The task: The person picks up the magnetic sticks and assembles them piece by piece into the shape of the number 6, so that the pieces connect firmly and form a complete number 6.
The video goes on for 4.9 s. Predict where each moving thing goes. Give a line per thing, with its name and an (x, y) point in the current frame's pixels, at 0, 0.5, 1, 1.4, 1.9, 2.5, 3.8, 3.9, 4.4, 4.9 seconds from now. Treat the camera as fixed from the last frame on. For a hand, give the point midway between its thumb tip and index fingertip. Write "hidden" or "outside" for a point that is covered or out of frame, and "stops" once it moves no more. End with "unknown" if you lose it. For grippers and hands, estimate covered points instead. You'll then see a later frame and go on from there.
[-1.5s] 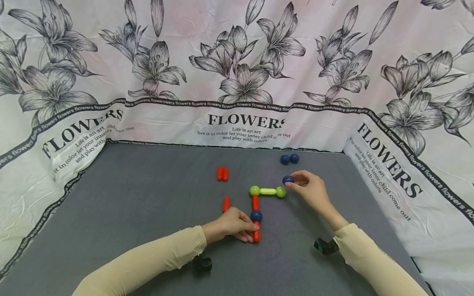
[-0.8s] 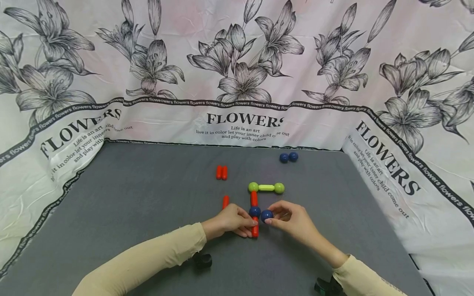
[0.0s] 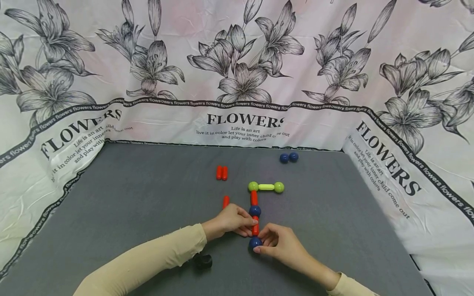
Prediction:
right hand: (260, 243) (260, 243) (260, 241) (260, 241) (260, 241) (261, 240) (239, 167) (235, 167) (229, 170) (230, 175)

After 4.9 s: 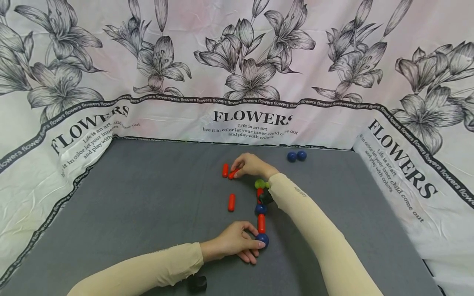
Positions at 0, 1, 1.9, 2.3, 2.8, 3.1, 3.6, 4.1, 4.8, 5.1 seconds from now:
red magnetic stick: (233, 173) (235, 174) (241, 173) (249, 172) (266, 176) (272, 186) (275, 205) (276, 210) stops
right hand: (236, 173) (237, 174) (242, 173) (251, 172) (267, 176) (273, 185) (275, 204) (275, 209) stops

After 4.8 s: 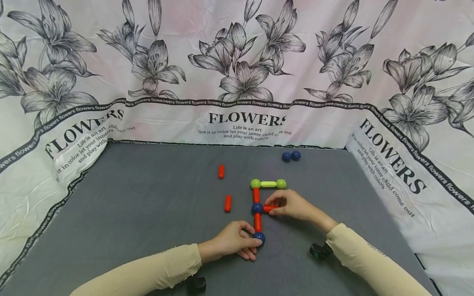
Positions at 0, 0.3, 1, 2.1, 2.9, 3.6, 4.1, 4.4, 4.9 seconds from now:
red magnetic stick: (221, 171) (221, 171) (221, 171) (221, 171) (222, 171) (222, 174) (223, 175) (224, 172) (233, 174)
right hand: (270, 208) (270, 208) (272, 197) (232, 169) (226, 171) (224, 175) (225, 175) (226, 173) (235, 175)

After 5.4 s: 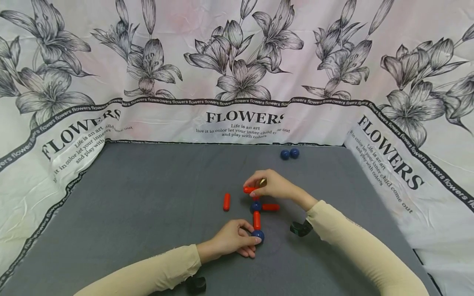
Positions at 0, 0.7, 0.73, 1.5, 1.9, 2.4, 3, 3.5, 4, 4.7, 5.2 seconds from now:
red magnetic stick: (251, 190) (273, 226) (273, 228) (274, 238) stops
left hand: (262, 236) (262, 236) (262, 236) (262, 236) (262, 236) (262, 235) (262, 235) (261, 233) (259, 225) (271, 203) (274, 203)
right hand: (250, 190) (271, 227) (272, 228) (271, 237) (271, 236) (271, 236) (271, 236) (270, 234) (272, 230) (294, 169) (292, 151)

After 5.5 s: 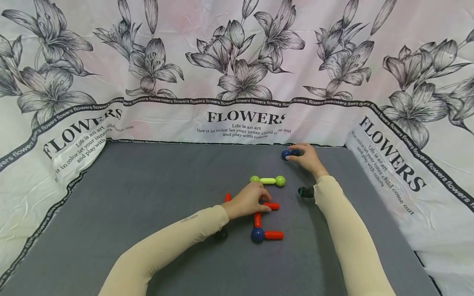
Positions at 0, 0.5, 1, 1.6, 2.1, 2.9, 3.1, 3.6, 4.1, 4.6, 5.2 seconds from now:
blue magnetic ball: (286, 155) (286, 155) (286, 155) (289, 163) (288, 182) (285, 197) (285, 200) (284, 202) stops
right hand: (291, 152) (290, 154) (290, 154) (293, 162) (291, 181) (289, 197) (288, 199) (287, 202) stops

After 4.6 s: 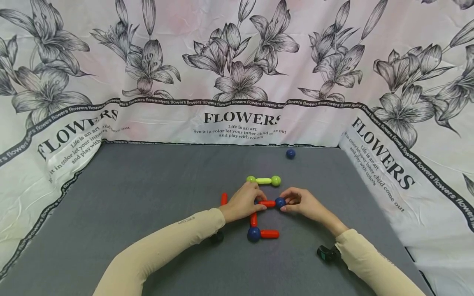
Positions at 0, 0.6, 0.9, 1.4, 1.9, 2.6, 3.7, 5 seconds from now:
left hand: (270, 205) (269, 204) (268, 208) (265, 227) (261, 231) (258, 232) stops
right hand: (283, 203) (283, 203) (283, 202) (283, 201) (265, 190) (230, 197) (225, 205) (229, 198)

